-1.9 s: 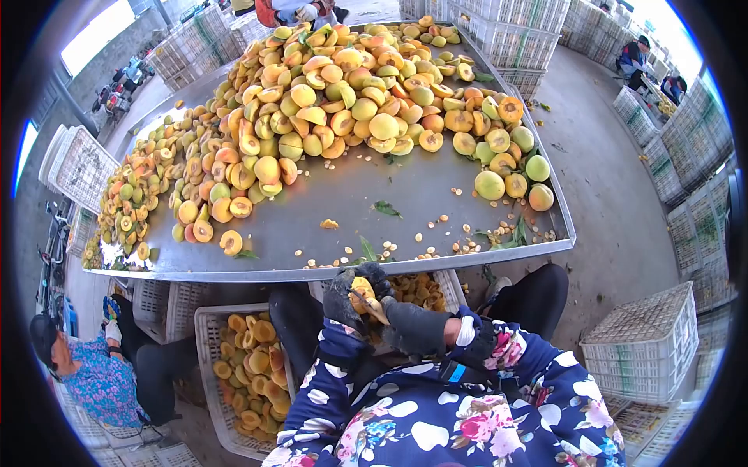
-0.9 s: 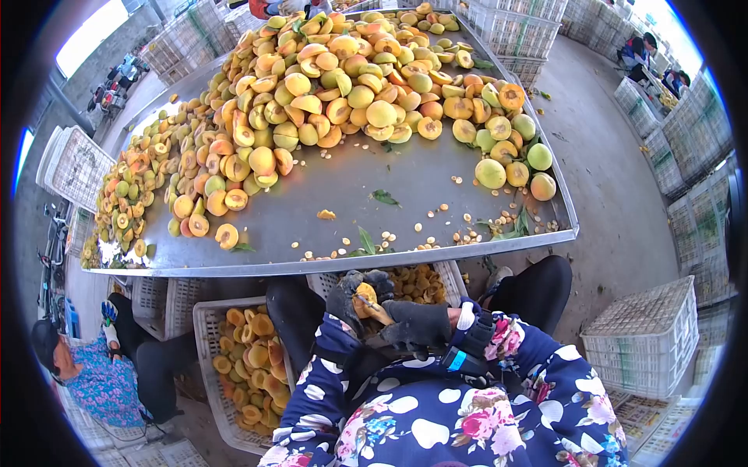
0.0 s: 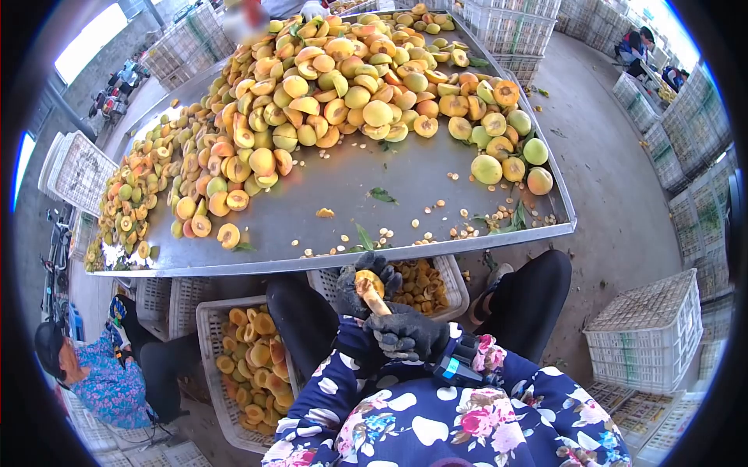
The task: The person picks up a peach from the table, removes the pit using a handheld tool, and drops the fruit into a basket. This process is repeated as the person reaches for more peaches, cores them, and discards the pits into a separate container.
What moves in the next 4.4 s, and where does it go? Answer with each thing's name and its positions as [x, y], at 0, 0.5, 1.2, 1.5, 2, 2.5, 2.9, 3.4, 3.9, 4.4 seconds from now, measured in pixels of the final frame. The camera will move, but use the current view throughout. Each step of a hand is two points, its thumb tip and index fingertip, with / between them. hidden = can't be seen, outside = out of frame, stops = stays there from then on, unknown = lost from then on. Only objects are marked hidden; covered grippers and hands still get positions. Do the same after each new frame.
wooden-handled pitting tool: [375, 301] [388, 305] [401, 309] [406, 310] [406, 250] [395, 266] [381, 271] [368, 283] [362, 284] [361, 286]
yellow peach half: [376, 113] [376, 113] [390, 109] [378, 141] [364, 236] [372, 260] [365, 262] [358, 270] [353, 271] [351, 275]
yellow peach half: hidden hidden [400, 125] [409, 156] [408, 171] stops
left hand: [354, 266]/[370, 256] [240, 321]/[243, 320] [394, 112]/[386, 93] [379, 127]/[385, 122] [361, 216]/[377, 208] [351, 238]/[374, 226] [363, 248]/[371, 237] [368, 271]/[367, 255] [363, 271]/[361, 257] [366, 278]/[364, 263]
right hand: [378, 324]/[374, 330] [433, 330]/[432, 322] [422, 315]/[424, 313] [414, 319]/[409, 315] [411, 280]/[406, 258] [401, 296]/[404, 270] [383, 302]/[384, 273] [382, 308]/[380, 290] [366, 294]/[366, 301] [365, 303]/[368, 301]

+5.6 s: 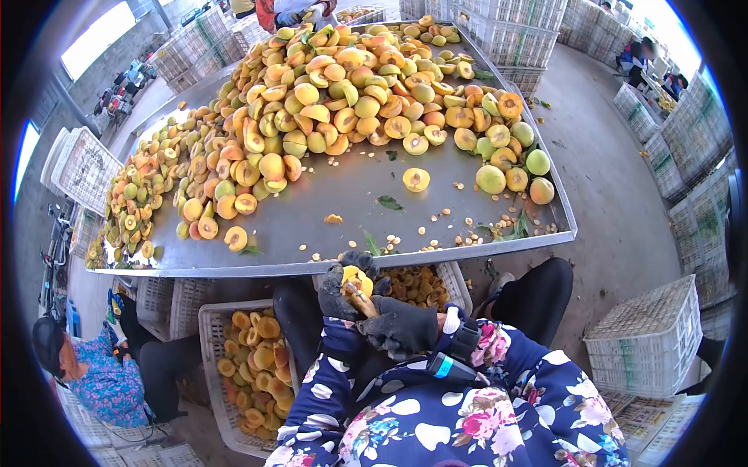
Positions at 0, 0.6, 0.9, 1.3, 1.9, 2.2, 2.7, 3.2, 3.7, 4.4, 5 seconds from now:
wooden-handled pitting tool: [363, 304] [365, 302] [364, 303] [382, 290] [421, 288] [434, 287] [431, 293] [428, 300] [424, 308] [409, 308] [401, 313]
yellow peach half: [356, 284] [357, 281] [356, 280] [332, 293] hidden hidden hidden hidden hidden hidden hidden
yellow peach half: [416, 180] [416, 180] [416, 180] [416, 180] [416, 180] [416, 180] [388, 192] [364, 262] [397, 293] [396, 297] [391, 299]
left hand: [345, 269]/[355, 261] [342, 270]/[347, 255] [345, 272]/[345, 257] [337, 286]/[336, 269] [261, 278]/[256, 265] [403, 170]/[410, 150] [394, 191]/[394, 179] [380, 263]/[375, 242] [380, 282]/[396, 265] [372, 277]/[400, 266] [379, 277]/[395, 278]
right hand: [364, 328]/[362, 324] [362, 324]/[359, 321] [362, 322]/[360, 322] [382, 315]/[379, 312] [437, 332]/[439, 325] [440, 304]/[440, 305] [442, 318]/[438, 312] [446, 330]/[448, 325] [426, 332]/[426, 318] [404, 334]/[405, 312] [408, 339]/[409, 321]

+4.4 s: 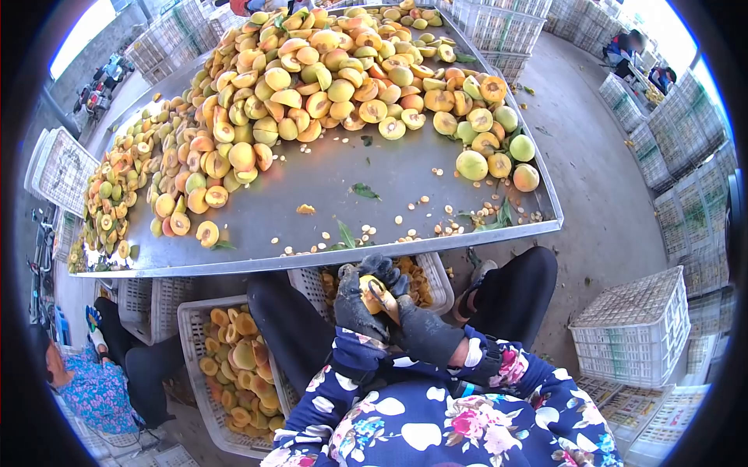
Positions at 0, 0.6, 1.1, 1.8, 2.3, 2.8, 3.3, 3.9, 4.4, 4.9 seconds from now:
wooden-handled pitting tool: [387, 302] [378, 309] [375, 311] hidden hidden [388, 285] [368, 274] [362, 280] [353, 285] [345, 291]
yellow peach half: [372, 293] [367, 294] [365, 293] [230, 332] hidden hidden hidden hidden hidden hidden
large yellow peach half: [242, 156] [242, 156] [242, 156] [242, 156] [242, 157] [252, 202] [335, 264] [343, 272] [336, 279] [329, 278]
greenish-yellow peach half: hidden hidden hidden hidden hidden [294, 208] [322, 237] stops
left hand: [346, 272]/[375, 260] [353, 271]/[371, 271] [350, 271]/[370, 270] [230, 315]/[232, 311] [241, 164]/[235, 145] [231, 181]/[260, 173] [304, 246]/[335, 221] [317, 253]/[336, 231] [351, 268]/[348, 252] [327, 257]/[336, 243]
right hand: [383, 330]/[384, 306] [386, 337]/[388, 317] [377, 334]/[375, 331] [418, 322]/[421, 311] [415, 319]/[419, 314] [394, 306]/[391, 300] [376, 307]/[377, 282] [363, 319]/[367, 292] [361, 317]/[361, 291] [353, 321]/[349, 295]

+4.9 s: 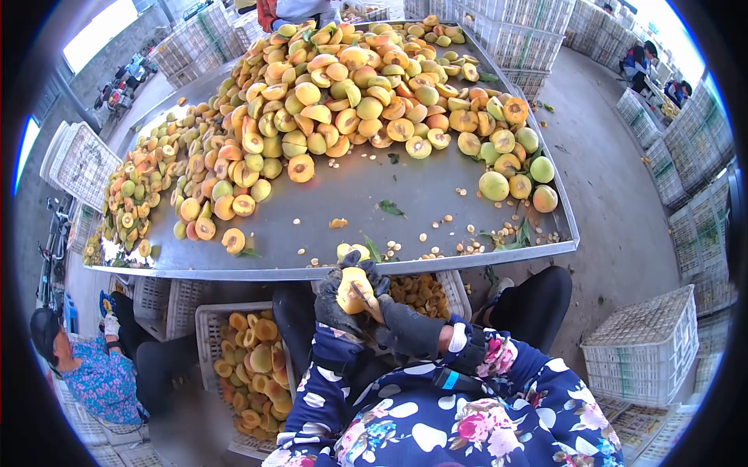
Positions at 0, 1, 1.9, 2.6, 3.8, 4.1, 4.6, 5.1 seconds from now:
wooden-handled pitting tool: [370, 304] [361, 311] [376, 311] hidden [428, 288] [429, 287] [426, 292] [403, 311]
greenish-yellow peach half: [352, 252] [352, 252] [352, 252] [352, 252] [413, 301] [406, 294] [382, 300] [382, 307]
left hand: [355, 271]/[364, 258] [333, 279]/[351, 265] [327, 287]/[337, 268] [318, 261]/[313, 247] [410, 307]/[408, 285] [417, 307]/[408, 274] [363, 281]/[387, 269] [362, 288]/[387, 274]
right hand: [376, 333]/[374, 308] [363, 329]/[361, 332] [375, 332]/[372, 334] [435, 334]/[437, 325] [419, 311]/[413, 302] [419, 312]/[409, 303] [419, 318]/[413, 309] [410, 337]/[413, 319]

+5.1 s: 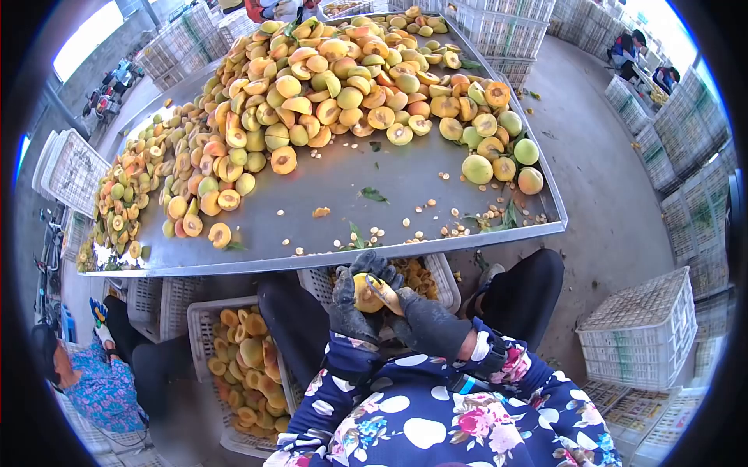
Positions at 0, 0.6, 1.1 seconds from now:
wooden-handled pitting tool: [387, 295] [378, 310] [374, 312]
left hand: [345, 274]/[370, 260] [346, 276]/[364, 271] [359, 284]/[369, 281]
right hand: [395, 322]/[397, 304] [384, 331]/[386, 313] [381, 332]/[386, 324]

